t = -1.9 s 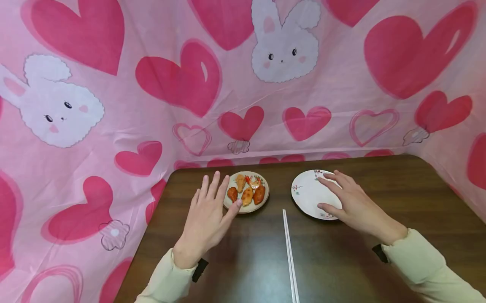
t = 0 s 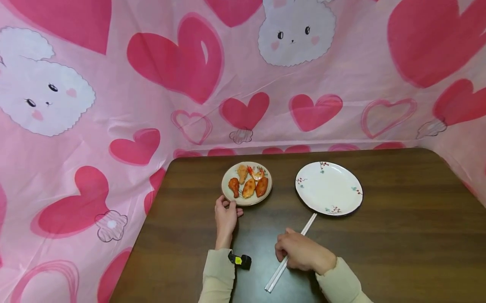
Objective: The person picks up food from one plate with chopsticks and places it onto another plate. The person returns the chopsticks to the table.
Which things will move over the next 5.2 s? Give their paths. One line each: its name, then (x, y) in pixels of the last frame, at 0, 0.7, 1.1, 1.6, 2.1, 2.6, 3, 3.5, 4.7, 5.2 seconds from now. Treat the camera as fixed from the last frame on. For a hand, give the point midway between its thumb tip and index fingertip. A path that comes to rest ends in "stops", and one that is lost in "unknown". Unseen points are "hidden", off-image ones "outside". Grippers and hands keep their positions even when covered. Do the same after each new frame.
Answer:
pair of white chopsticks: (291, 252) (291, 252) (279, 235) (295, 217) (295, 212) (296, 211) (300, 215) (298, 211) (296, 210) (295, 189)
right hand: (288, 265) (286, 265) (279, 239) (294, 220) (295, 214) (297, 213) (296, 216) (293, 212) (291, 209) (286, 184)

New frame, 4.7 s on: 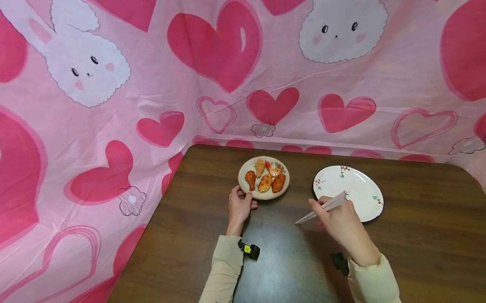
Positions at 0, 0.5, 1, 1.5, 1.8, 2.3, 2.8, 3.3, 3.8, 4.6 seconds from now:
pair of white chopsticks: (320, 211) (321, 190) (302, 179) (292, 171) (291, 169) (285, 167) (285, 169) (285, 171) (288, 170) (293, 169)
right hand: (313, 209) (310, 184) (293, 175) (285, 168) (283, 166) (275, 166) (275, 168) (277, 168) (279, 167) (285, 164)

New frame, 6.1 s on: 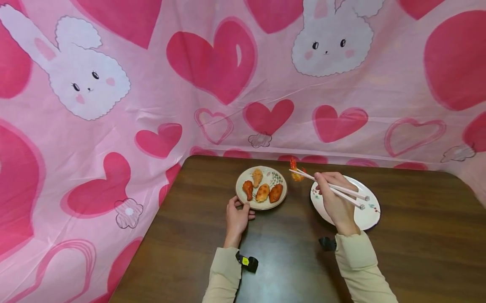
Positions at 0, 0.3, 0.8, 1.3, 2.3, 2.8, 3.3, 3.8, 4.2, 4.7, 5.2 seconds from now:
pair of white chopsticks: (327, 184) (330, 187) (354, 185) (366, 187) (364, 194) (362, 193) (361, 193) (362, 193) (363, 192) (365, 192) (368, 191)
shrimp with red tail: (297, 173) (300, 174) (323, 174) (333, 176) (336, 188) stops
right hand: (317, 178) (321, 178) (346, 176) (359, 177) (358, 186) (357, 185) (357, 185) (358, 185) (359, 185) (361, 183) (363, 183)

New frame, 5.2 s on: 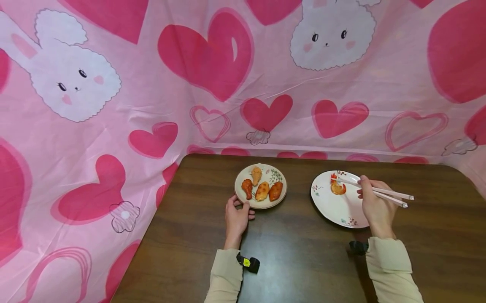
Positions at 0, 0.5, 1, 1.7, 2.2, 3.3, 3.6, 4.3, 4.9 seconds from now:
pair of white chopsticks: (370, 189) (360, 189) (340, 187) (304, 186) (287, 184) (280, 183) (282, 182) (279, 186) (281, 187)
right hand: (365, 180) (355, 180) (334, 179) (294, 178) (284, 178) (274, 175) (277, 174) (273, 179) (277, 180)

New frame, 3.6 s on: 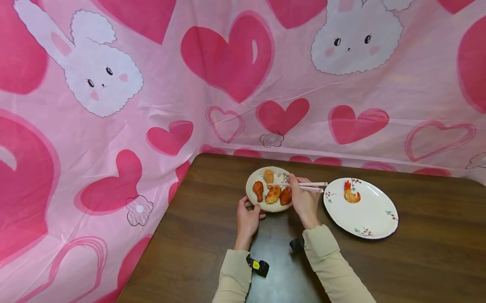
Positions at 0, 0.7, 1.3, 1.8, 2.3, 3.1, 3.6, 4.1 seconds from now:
pair of white chopsticks: (295, 186) (292, 190) (294, 191) (297, 192) (299, 192) (306, 193) (317, 197) (330, 199)
pale breaded chicken drumstick: (269, 178) (269, 178) (268, 178) (269, 177) (271, 176) (277, 174) (284, 174) (294, 173)
right hand: (291, 178) (286, 182) (290, 184) (293, 185) (295, 185) (306, 187) (316, 190) (330, 192)

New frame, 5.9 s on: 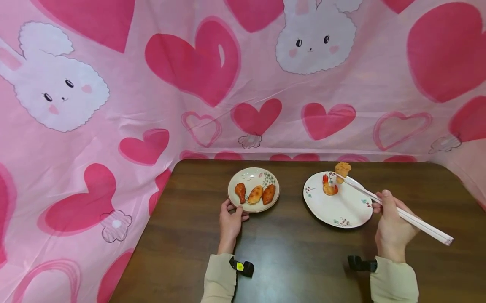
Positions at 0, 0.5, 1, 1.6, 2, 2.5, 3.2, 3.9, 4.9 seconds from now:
pair of white chopsticks: (387, 205) (396, 207) (392, 209) (389, 211) (386, 211) (388, 211) (395, 211) (392, 209) (314, 205)
pale breaded chicken drumstick: (342, 171) (351, 173) (349, 179) (348, 185) stops
right hand: (390, 195) (397, 193) (393, 200) (386, 202) (381, 201) (383, 199) (391, 198) (388, 196) (308, 198)

